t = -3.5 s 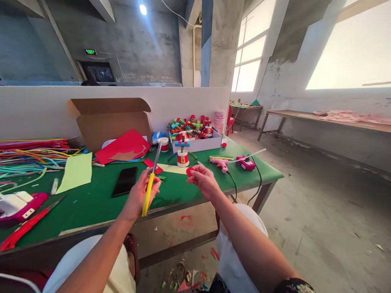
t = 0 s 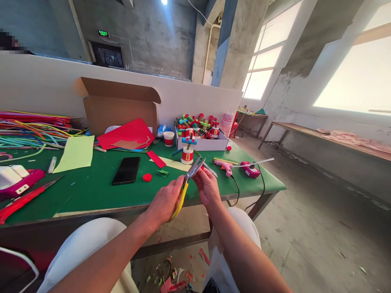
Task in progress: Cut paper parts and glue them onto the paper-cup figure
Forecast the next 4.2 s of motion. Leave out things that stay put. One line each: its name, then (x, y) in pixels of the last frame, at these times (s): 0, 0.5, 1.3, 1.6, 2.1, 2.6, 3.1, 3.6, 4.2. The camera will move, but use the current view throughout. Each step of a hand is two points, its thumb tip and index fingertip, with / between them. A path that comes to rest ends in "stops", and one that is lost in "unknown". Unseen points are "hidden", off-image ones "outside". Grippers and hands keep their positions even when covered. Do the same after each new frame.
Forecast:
scissors with red and yellow handles: (186, 181) (186, 181) (163, 173) (169, 172) (166, 173) (179, 183) (183, 184) stops
small red paper circle: (199, 168) (199, 168) (191, 175) (181, 180) (180, 179) (196, 170) (200, 170) stops
left hand: (180, 193)/(187, 178) (180, 193)/(187, 178) (179, 176)/(173, 165) (183, 182)/(178, 169) (182, 175)/(174, 164) (173, 191)/(180, 176) (175, 193)/(183, 177) stops
right hand: (197, 168)/(197, 167) (198, 167)/(197, 168) (187, 173)/(189, 175) (178, 182)/(182, 184) (184, 174)/(182, 176) (197, 168)/(197, 169) (199, 167)/(199, 167) stops

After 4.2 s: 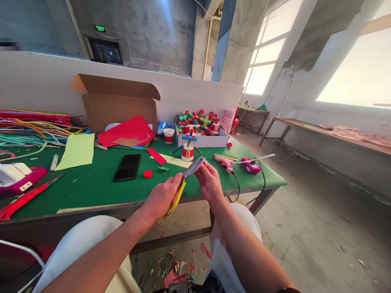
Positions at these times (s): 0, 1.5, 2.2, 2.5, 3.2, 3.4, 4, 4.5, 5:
left hand: (178, 189)/(184, 176) (177, 189)/(183, 177) (175, 191)/(181, 182) (174, 192)/(180, 183) (172, 194)/(179, 186) (173, 194)/(179, 187) stops

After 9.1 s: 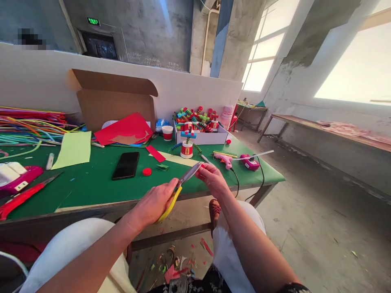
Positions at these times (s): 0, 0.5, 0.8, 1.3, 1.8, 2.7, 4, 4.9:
scissors with red and yellow handles: (180, 183) (180, 183) (179, 183) (179, 184) (179, 184) (179, 184) (166, 177) (155, 171)
left hand: (170, 196)/(178, 189) (171, 196)/(179, 188) (170, 195)/(178, 188) (170, 196)/(177, 189) (170, 195)/(176, 189) (170, 195)/(178, 186) (171, 186)/(170, 182) (164, 175)/(161, 170)

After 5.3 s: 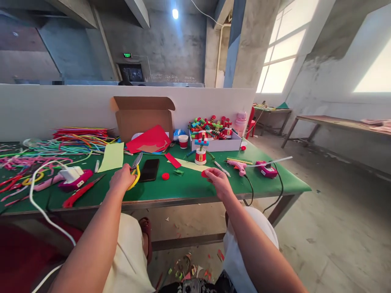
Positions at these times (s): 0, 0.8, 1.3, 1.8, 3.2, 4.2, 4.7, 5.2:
scissors with red and yellow handles: (134, 169) (127, 177) (124, 180) stops
small red paper circle: (204, 173) (208, 177) (194, 182) (192, 180) (191, 176) (193, 179) (190, 179) (189, 184)
left hand: (135, 173)/(132, 169) (128, 177)/(122, 180) (197, 182)/(192, 183) (193, 178)/(189, 180) (195, 175)/(190, 178) (198, 179)/(192, 182) (194, 177)/(188, 180) (195, 183)/(187, 186)
right hand: (205, 170)/(206, 172) (206, 172)/(206, 174) (191, 178)/(194, 179) (191, 180)/(193, 183) (190, 180)/(192, 181) (191, 180)/(194, 183) (195, 175)/(197, 180) (218, 164)/(218, 172)

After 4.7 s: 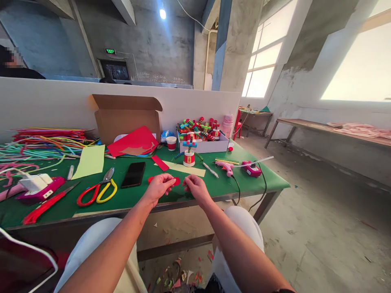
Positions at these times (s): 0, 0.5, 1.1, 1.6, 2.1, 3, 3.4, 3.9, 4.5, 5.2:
small red paper circle: (177, 181) (176, 187) (180, 183) (180, 185) (171, 181) (121, 152) (132, 158) stops
red bottle cap: (150, 180) (150, 180) (150, 180) (150, 180) (150, 180) (150, 180) (150, 180) (154, 179) (161, 165) (167, 153)
left hand: (181, 180)/(175, 183) (182, 185)/(174, 189) (184, 181)/(178, 186) (184, 182)/(178, 185) (175, 178)/(169, 182) (119, 153)/(119, 155) (130, 157)/(128, 157) (153, 184)/(159, 179) (167, 151)/(168, 150) (191, 159)/(189, 153)
right hand: (182, 177)/(185, 182) (205, 165)/(205, 173) (184, 177)/(185, 181) (178, 185)/(184, 187) (181, 180)/(183, 185) (171, 174)/(171, 174) (172, 175)/(169, 179) (176, 174)/(172, 179) (176, 177)/(171, 180) (179, 178)/(174, 181)

